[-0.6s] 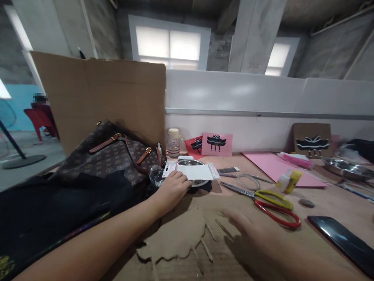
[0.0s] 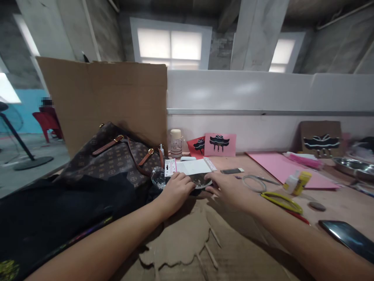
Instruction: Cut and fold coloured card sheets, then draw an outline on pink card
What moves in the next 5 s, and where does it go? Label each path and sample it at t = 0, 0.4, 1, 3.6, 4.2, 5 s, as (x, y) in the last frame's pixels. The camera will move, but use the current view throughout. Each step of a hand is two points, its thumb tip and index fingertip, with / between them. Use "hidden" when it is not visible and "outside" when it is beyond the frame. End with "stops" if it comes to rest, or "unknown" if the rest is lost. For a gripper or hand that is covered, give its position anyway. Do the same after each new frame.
steel bowl: (197, 181) (202, 181) (232, 167) (235, 164) hidden hidden
pink card sheet: (285, 169) (285, 169) (285, 169) (266, 130) (216, 167) (241, 192)
left hand: (194, 189)/(193, 189) (199, 193)/(202, 188) (196, 194)/(200, 193) (196, 193)/(198, 196) (195, 172)/(192, 179) (199, 177)/(202, 183)
right hand: (208, 188)/(206, 183) (211, 193)/(208, 194) (240, 173)/(243, 171) (268, 125)/(270, 128) (249, 157)/(244, 161) (252, 157)/(246, 160)

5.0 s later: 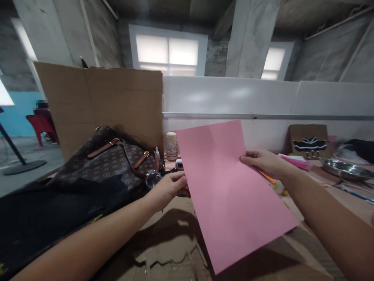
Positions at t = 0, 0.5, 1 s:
pink card sheet: (229, 191) (224, 197) (227, 199)
left hand: (189, 177)/(193, 183) (191, 184)/(194, 193) (197, 185)/(199, 190)
right hand: (240, 158)/(235, 160) (234, 164)/(233, 168) (234, 165)/(229, 167)

